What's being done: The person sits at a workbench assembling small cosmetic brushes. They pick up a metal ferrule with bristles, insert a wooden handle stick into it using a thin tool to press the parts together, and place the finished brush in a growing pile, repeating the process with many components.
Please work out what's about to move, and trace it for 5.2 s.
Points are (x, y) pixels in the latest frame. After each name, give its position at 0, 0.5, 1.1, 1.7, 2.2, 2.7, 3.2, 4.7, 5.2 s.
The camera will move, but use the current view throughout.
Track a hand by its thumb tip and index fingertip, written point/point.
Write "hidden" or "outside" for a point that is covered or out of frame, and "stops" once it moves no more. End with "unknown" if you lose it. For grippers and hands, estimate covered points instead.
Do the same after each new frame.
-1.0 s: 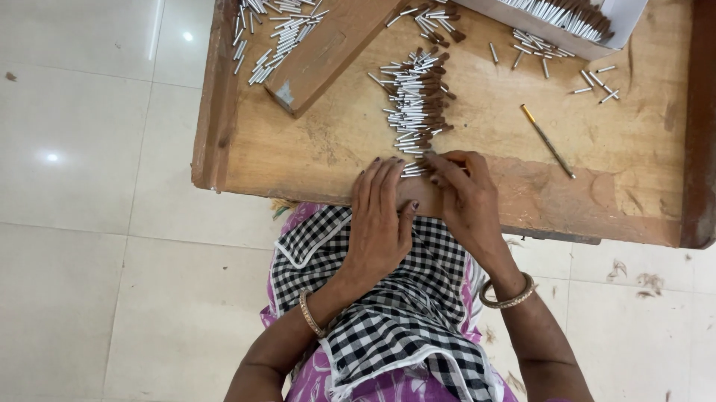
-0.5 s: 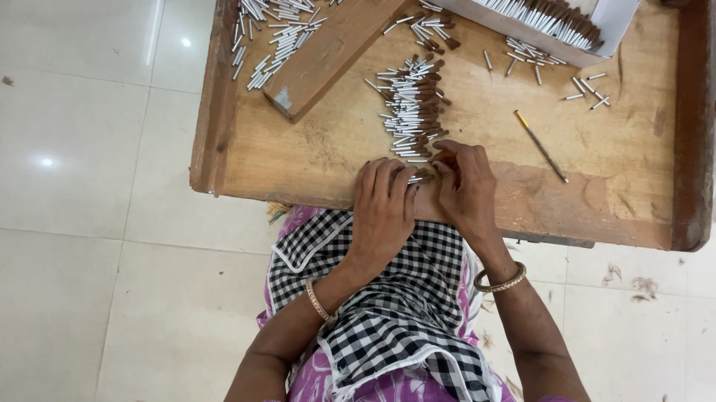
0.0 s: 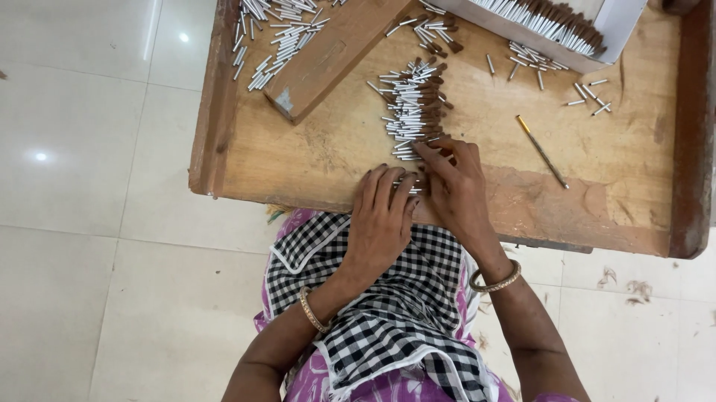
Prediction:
small bunch of silver ferrules with brown bristles: (411, 185) (412, 184) (410, 187) (410, 191) (409, 193) (412, 192) (414, 191) (395, 196) hidden
left hand: (415, 202)/(409, 177) (414, 202)/(409, 176) (411, 201)/(407, 172) (414, 208)/(410, 170) (420, 207)/(410, 176) (419, 210)/(412, 177) (418, 211)/(413, 177) (402, 221)/(394, 183) unknown
right hand: (438, 168)/(419, 144) (444, 172)/(424, 146) (444, 165)/(440, 137) (456, 162)/(437, 135) (421, 153)/(410, 133) (432, 168)/(416, 141) (438, 163)/(421, 146) (399, 185)/(396, 159) (343, 207)/(339, 191)

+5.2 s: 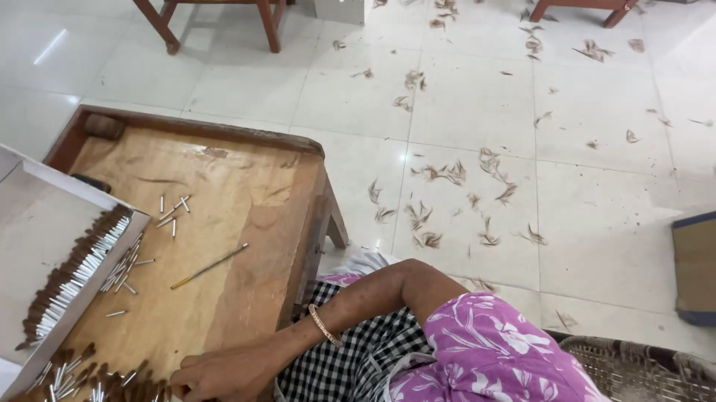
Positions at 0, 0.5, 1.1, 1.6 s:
small bunch of silver ferrules with brown bristles: hidden hidden (215, 313) (206, 342)
right hand: outside (205, 374)/(171, 362) (228, 265)/(188, 262) (196, 295)/(169, 294)

